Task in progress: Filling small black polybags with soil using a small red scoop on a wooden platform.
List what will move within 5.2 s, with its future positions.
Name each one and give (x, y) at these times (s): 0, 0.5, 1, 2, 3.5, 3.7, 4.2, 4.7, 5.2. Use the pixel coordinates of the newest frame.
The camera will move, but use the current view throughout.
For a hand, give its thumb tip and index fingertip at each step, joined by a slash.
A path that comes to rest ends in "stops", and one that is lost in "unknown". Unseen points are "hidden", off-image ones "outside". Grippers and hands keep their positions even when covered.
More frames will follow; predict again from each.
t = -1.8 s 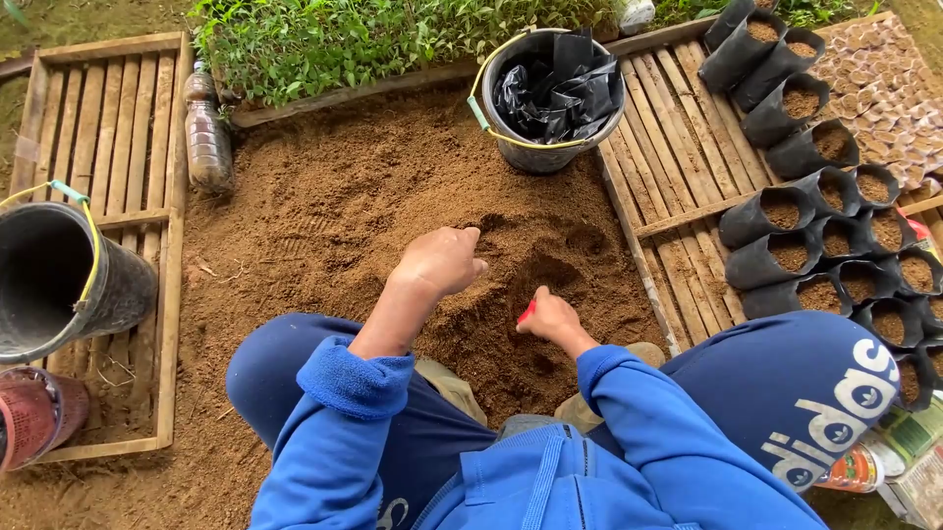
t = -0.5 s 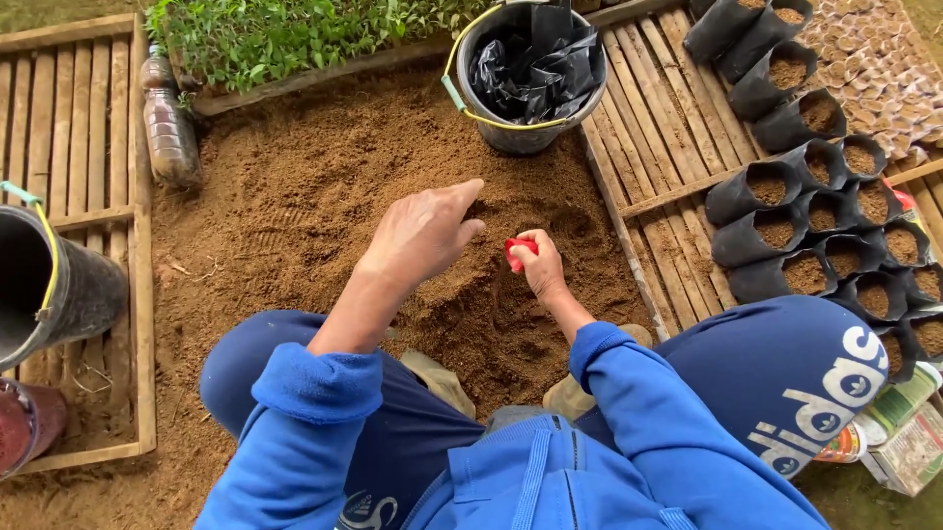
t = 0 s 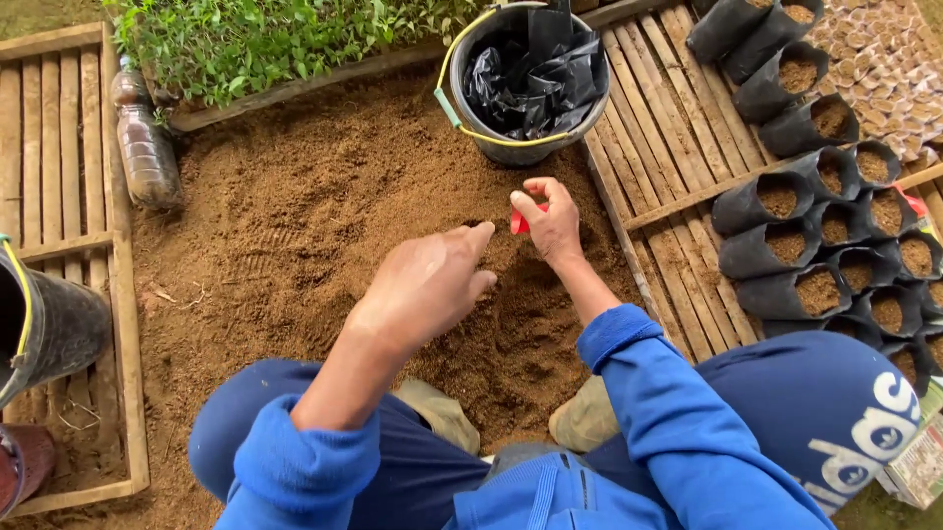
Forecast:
small red scoop: (523, 219) (483, 154) (483, 135) (545, 268) (526, 277) (526, 282) (541, 281) stops
small black polybag: hidden hidden (490, 74) (465, 228) (471, 244) (484, 267) (470, 256) (461, 248) (477, 258)
left hand: (491, 270)/(490, 229) (470, 268)/(466, 219) (457, 262)/(446, 214) (445, 222)/(444, 207) (440, 257)/(430, 184) (463, 265)/(495, 232) (423, 242)/(447, 227) (417, 248)/(435, 223) (434, 242)/(450, 249)
right hand: (521, 190)/(528, 188) (464, 125)/(484, 112) (464, 108)/(484, 122) (551, 235)/(494, 222) (513, 248)/(515, 253) (508, 256)/(507, 260) (526, 251)/(515, 241) (525, 245)/(517, 241) (528, 247)/(528, 251)

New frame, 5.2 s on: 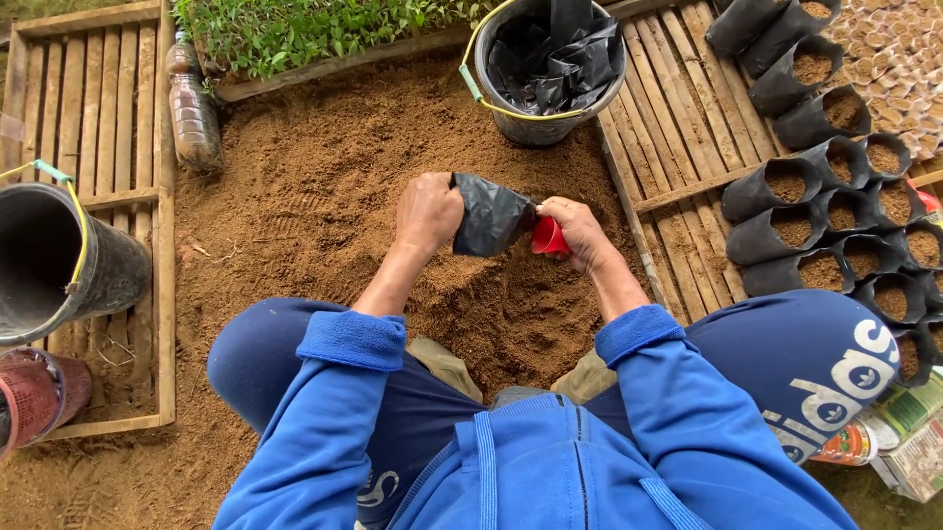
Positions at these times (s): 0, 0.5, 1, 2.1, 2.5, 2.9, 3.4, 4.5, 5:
small red scoop: (550, 237) (543, 244) (545, 249) (512, 303) (537, 265) (527, 270) (553, 230) (569, 236) (532, 274)
small black polybag: (489, 215) (487, 203) (491, 227) (475, 231) (484, 223) (491, 230) (499, 224) (487, 212) (483, 212)
left hand: (450, 196)/(465, 204) (446, 197)/(462, 204) (459, 201)/(473, 200) (434, 223)/(439, 211) (446, 223)/(459, 219) (453, 225)/(469, 223) (465, 223)/(480, 223) (455, 221)/(473, 194) (449, 217)/(470, 185)
right hand: (537, 208)/(537, 212) (531, 220)/(528, 217) (532, 224)/(534, 232) (505, 280)/(519, 286) (541, 249)/(554, 259) (525, 250)/(538, 254) (564, 219)/(568, 222) (562, 226)/(583, 227) (523, 262)/(539, 263)

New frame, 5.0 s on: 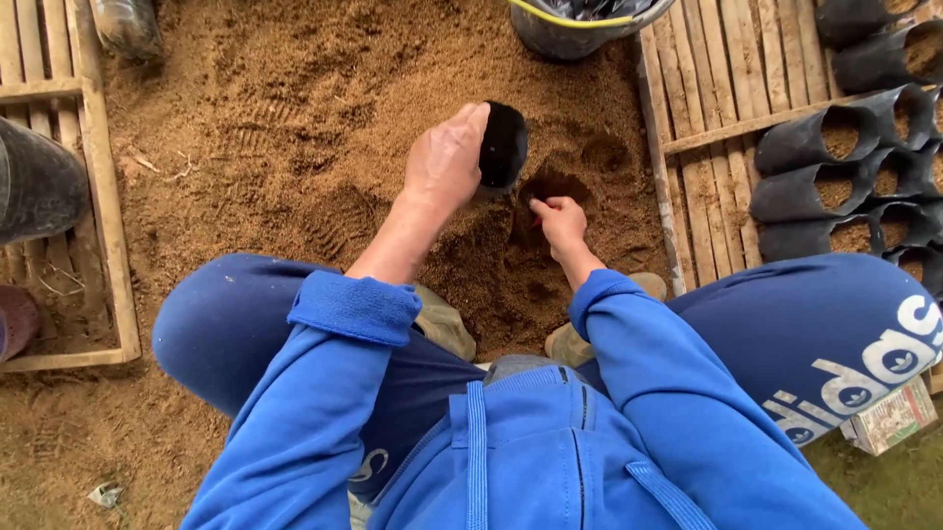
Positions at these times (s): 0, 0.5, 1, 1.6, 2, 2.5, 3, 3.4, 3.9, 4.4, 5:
small red scoop: (539, 215) (568, 164) (516, 133) (590, 198) (547, 200) (552, 197) (555, 108) (573, 104) (611, 193) (564, 206) (545, 204)
left hand: (458, 149)/(487, 109) (465, 157)/(491, 129) (465, 157)/(488, 134) (457, 158)/(479, 129) (460, 153)/(486, 116) (463, 160)/(479, 156) (466, 161)/(481, 144) (450, 156)/(466, 138) (461, 153)/(474, 149) (455, 150)/(467, 149) (457, 153)/(477, 141)
right hand: (531, 201)/(548, 202) (583, 146)/(579, 152) (507, 147)/(525, 112) (578, 184)/(602, 185) (535, 198)/(552, 194) (556, 183)/(565, 184) (562, 95)/(576, 81) (566, 109)/(587, 89) (601, 182)/(624, 183) (557, 213)/(573, 202) (551, 190)/(559, 194)

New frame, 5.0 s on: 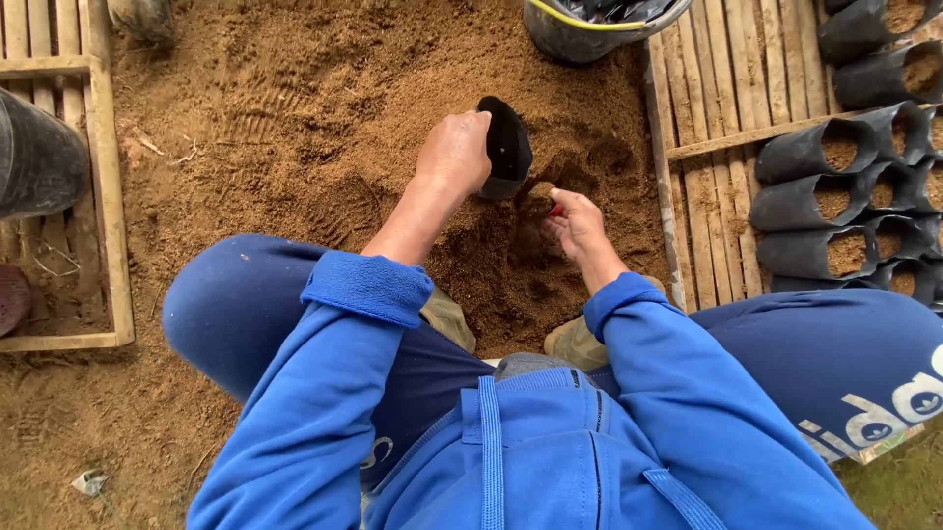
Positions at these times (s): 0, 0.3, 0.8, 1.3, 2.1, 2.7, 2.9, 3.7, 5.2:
small red scoop: (547, 203) (577, 138) (515, 131) (609, 178) (533, 220) (572, 129) (569, 92) (596, 179) (569, 107)
left hand: (464, 147)/(484, 136) (471, 149)/(490, 128) (471, 147)/(488, 121) (460, 154)/(492, 118) (458, 154)/(488, 126) (466, 142)/(476, 133) (468, 146)/(479, 134) (463, 146)/(474, 143) (477, 143)/(484, 138)
right hand: (553, 190)/(560, 194) (594, 131)/(598, 129) (503, 148)/(518, 117) (608, 171)/(622, 170) (532, 209)/(539, 209) (591, 122)/(593, 119) (588, 84)/(595, 73) (586, 179)/(605, 174) (584, 101)/(593, 92)

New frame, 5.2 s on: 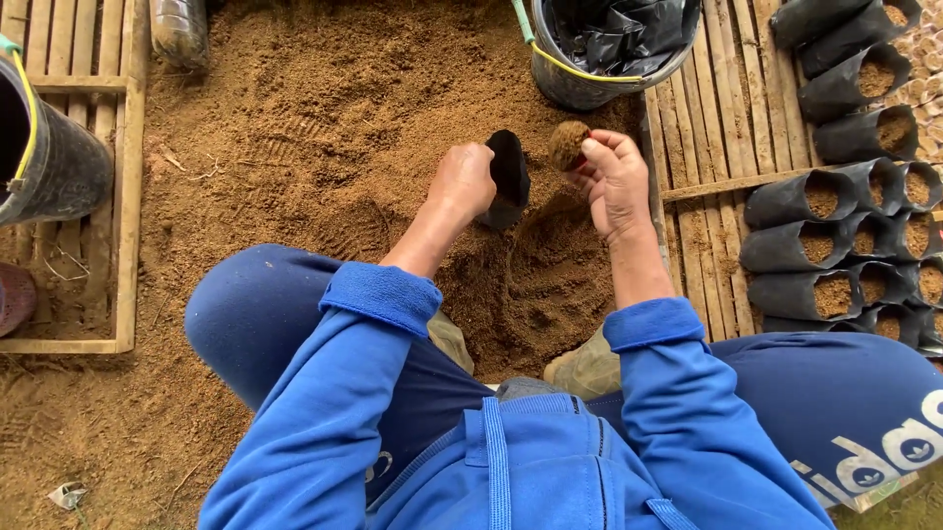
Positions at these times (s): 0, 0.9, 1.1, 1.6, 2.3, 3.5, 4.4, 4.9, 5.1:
small red scoop: (572, 146) (613, 222) (614, 230) (532, 250) hidden (580, 127) (616, 213) (566, 221) (530, 249)
left hand: (485, 174)/(491, 170) (471, 180)/(483, 179) (472, 180)/(490, 179) (475, 180)/(494, 171) (584, 209)/(616, 206) (495, 136)/(472, 151) (474, 189)/(454, 186) (458, 177)/(456, 183) (459, 181)/(456, 188)
right hand: (586, 140)/(594, 134) (610, 214)/(630, 217) (599, 226)/(624, 227) (528, 255)/(539, 243) (545, 225)/(548, 219) (596, 122)/(603, 112) (611, 208)/(633, 209) (556, 224)/(572, 213) (524, 257)/(537, 243)

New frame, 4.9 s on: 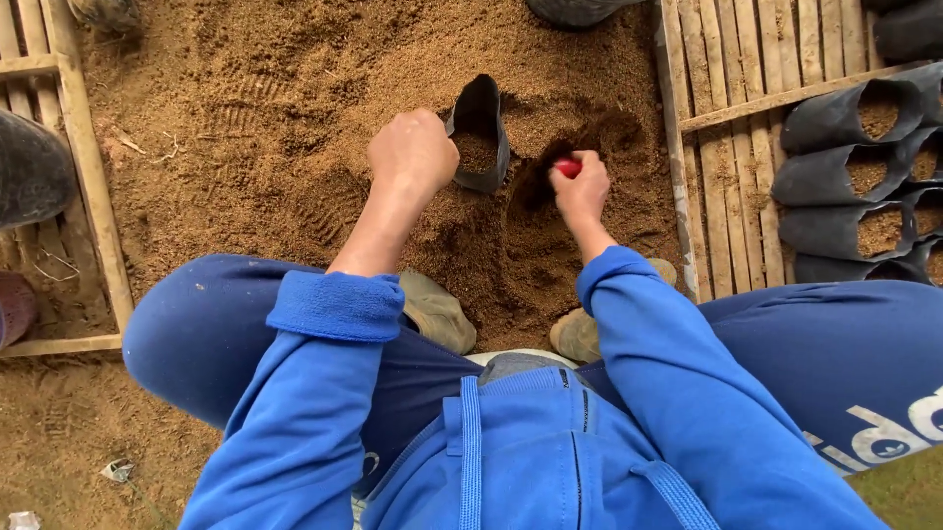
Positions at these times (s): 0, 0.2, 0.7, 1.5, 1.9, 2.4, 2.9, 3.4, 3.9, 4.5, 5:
small red scoop: (567, 168) (529, 204) (540, 182) (490, 120) (588, 196) (528, 288) (533, 223) (554, 124) (488, 120) (603, 174) (535, 196)
left hand: (429, 140)/(428, 147) (431, 145)/(429, 153) (450, 135)/(427, 141) (446, 119)/(433, 121) (422, 126)/(431, 136) (425, 130)/(425, 132) (422, 132)/(425, 130) (426, 130)/(422, 138) (443, 120)/(429, 126) (449, 137)/(433, 141) (438, 133)/(429, 139)
right hand: (556, 173)/(574, 157) (522, 213)/(535, 196) (549, 175)/(555, 169) (485, 140)/(491, 109) (588, 192)/(599, 185) (513, 273)/(527, 282) (527, 204)/(529, 208) (567, 115)/(574, 110) (477, 138)/(494, 100) (588, 167)/(620, 165) (524, 204)/(540, 186)

